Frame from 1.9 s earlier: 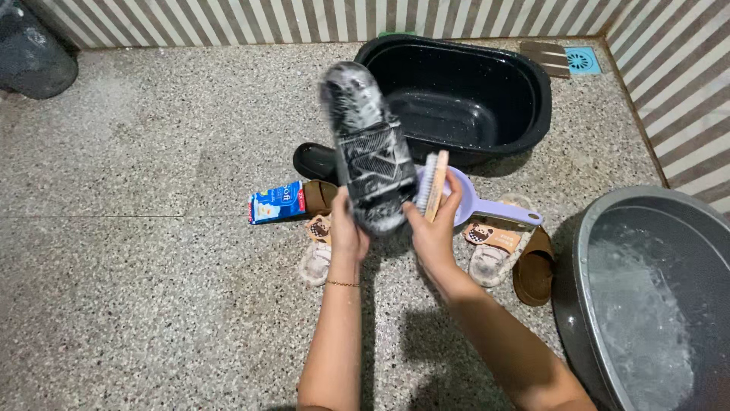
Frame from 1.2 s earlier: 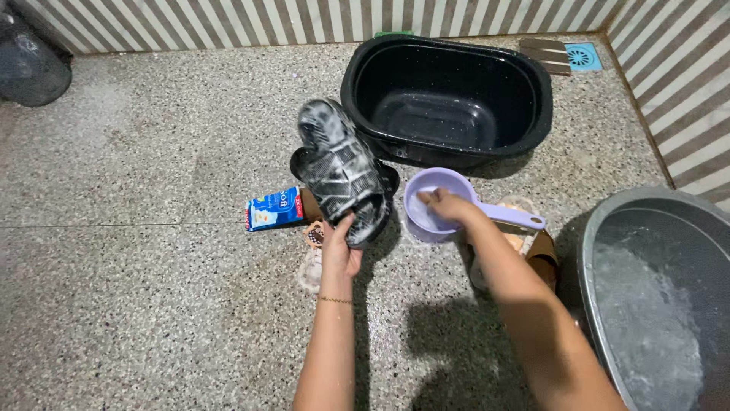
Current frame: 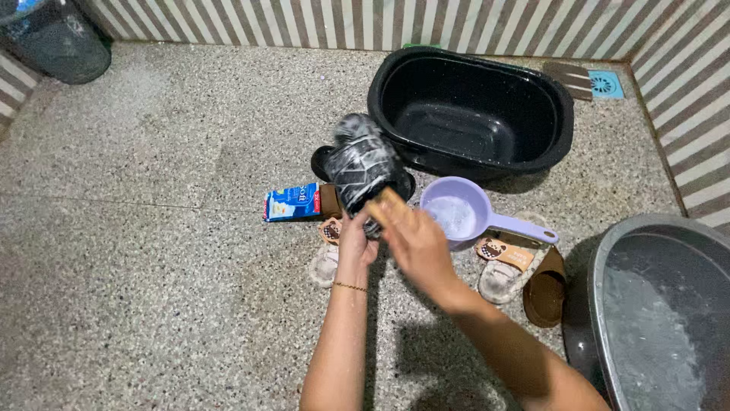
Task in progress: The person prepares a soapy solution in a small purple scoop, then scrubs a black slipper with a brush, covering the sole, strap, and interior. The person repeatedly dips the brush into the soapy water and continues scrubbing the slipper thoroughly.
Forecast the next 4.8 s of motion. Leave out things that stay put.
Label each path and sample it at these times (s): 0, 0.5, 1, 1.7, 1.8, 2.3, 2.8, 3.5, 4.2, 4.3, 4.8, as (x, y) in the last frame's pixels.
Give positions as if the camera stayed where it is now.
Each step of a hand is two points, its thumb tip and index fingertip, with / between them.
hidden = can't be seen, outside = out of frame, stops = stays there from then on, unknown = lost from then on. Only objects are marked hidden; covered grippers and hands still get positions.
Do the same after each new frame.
soapy black slipper: (365, 171) (367, 173) (378, 164) (410, 173) (385, 172) (409, 187) (417, 188) (388, 172) (364, 186) (376, 189) (353, 178)
wooden scrub brush: (386, 208) (390, 203) (386, 203) (447, 146) (415, 182) (443, 163) (464, 146) (401, 214) (410, 207) (426, 178) (403, 188)
left hand: (369, 204)/(359, 189) (370, 203)/(365, 190) (377, 204)/(378, 196) (393, 220)/(394, 201) (381, 213)/(383, 199) (386, 232)/(389, 212) (389, 233)/(397, 219) (373, 227)/(385, 218) (375, 210)/(358, 194) (383, 214)/(362, 197) (370, 204)/(345, 197)
right hand: (381, 230)/(369, 204) (389, 223)/(383, 201) (390, 225)/(383, 198) (444, 157)/(452, 122) (414, 205)/(404, 180) (434, 188)/(442, 152) (448, 170)/(455, 150) (405, 242)/(393, 221) (407, 222)/(403, 193) (425, 185)/(431, 157) (400, 201)/(396, 171)

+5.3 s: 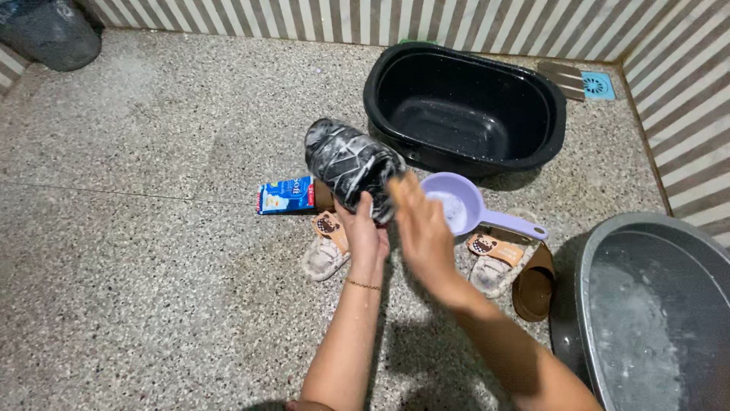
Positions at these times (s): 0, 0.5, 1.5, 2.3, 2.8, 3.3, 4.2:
soapy black slipper: (354, 167) (371, 161) (381, 165) (425, 199) (402, 187) (345, 206) (340, 165)
wooden scrub brush: (403, 194) (408, 200) (416, 204) (493, 132) (506, 183) (465, 195) (366, 223)
left hand: (368, 196)/(339, 187) (378, 196)/(356, 176) (373, 212)/(371, 191) (386, 242)/(392, 218) (318, 206)/(356, 170) (357, 211)/(380, 193) (323, 184)/(350, 171)
right hand: (402, 209)/(396, 180) (409, 220)/(401, 191) (416, 218)/(417, 184) (488, 138)/(510, 113) (480, 172)/(507, 172) (407, 219)/(398, 215) (369, 252)/(366, 215)

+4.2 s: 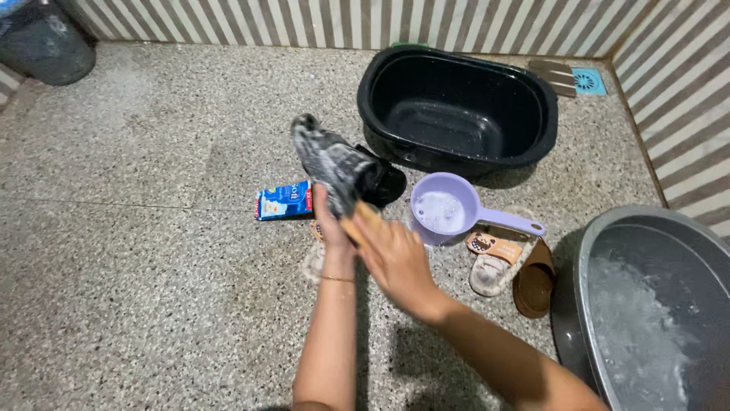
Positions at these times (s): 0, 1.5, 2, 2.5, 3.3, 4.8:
soapy black slipper: (334, 167) (326, 173) (350, 171) (340, 177) (367, 186) (346, 174)
wooden scrub brush: (360, 224) (365, 229) (370, 217) (372, 229) (392, 187) (363, 210)
left hand: (318, 187)/(345, 173) (297, 194)/(336, 170) (318, 191)/(355, 170) (311, 192)/(351, 174) (333, 189)/(359, 169) (337, 190)/(359, 186)
right hand: (364, 252)/(360, 215) (375, 251)/(372, 217) (380, 242)/(376, 209) (380, 250)/(369, 222) (390, 208)/(390, 183) (364, 238)/(362, 202)

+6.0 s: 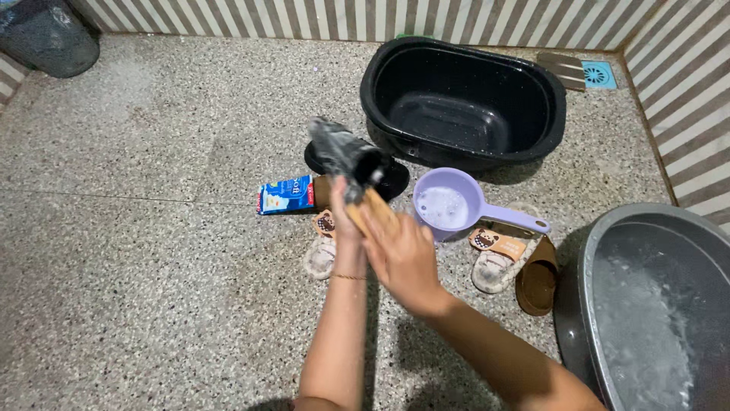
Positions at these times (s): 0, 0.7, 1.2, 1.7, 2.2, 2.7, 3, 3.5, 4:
soapy black slipper: (348, 160) (317, 175) (311, 172) (355, 159) (342, 149) (384, 172) (399, 178) (393, 173) (382, 169)
wooden scrub brush: (367, 212) (371, 230) (381, 220) (419, 192) (372, 222) (405, 187) (429, 158) (418, 184) (415, 200)
left hand: (339, 178)/(351, 167) (297, 183)/(333, 169) (295, 197)/(329, 169) (324, 192)/(350, 167) (342, 187)/(351, 185) (379, 198)/(374, 201) (394, 205)/(380, 206) (387, 200)/(389, 201) (375, 197)/(371, 186)
right hand: (367, 244)/(365, 208) (367, 257)/(370, 222) (381, 242)/(387, 206) (397, 212)/(422, 174) (369, 246)/(372, 209) (403, 210)/(395, 180) (424, 178)/(430, 145) (416, 203)/(409, 176) (414, 213)/(416, 182)

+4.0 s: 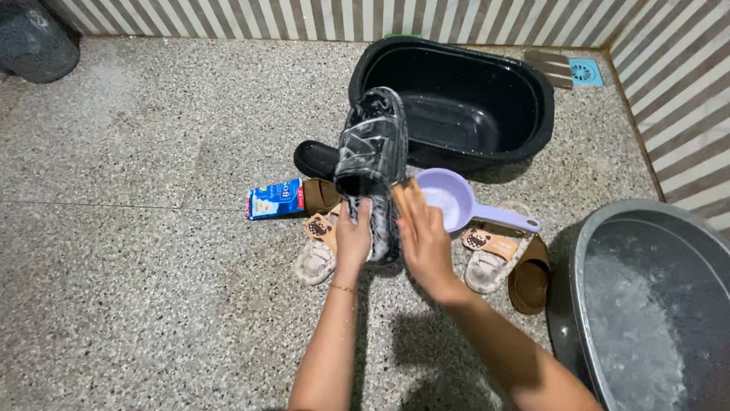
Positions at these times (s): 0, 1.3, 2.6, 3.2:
soapy black slipper: (373, 171) (385, 167) (422, 179) (429, 181)
wooden scrub brush: (406, 202) (422, 179) (472, 140) (488, 137)
left hand: (367, 200)/(362, 188) (377, 198)/(373, 187) (411, 208)/(403, 199) (413, 209)/(400, 197)
right hand: (406, 215)/(407, 184) (417, 198)/(422, 164) (465, 155)/(482, 128) (476, 150)/(497, 120)

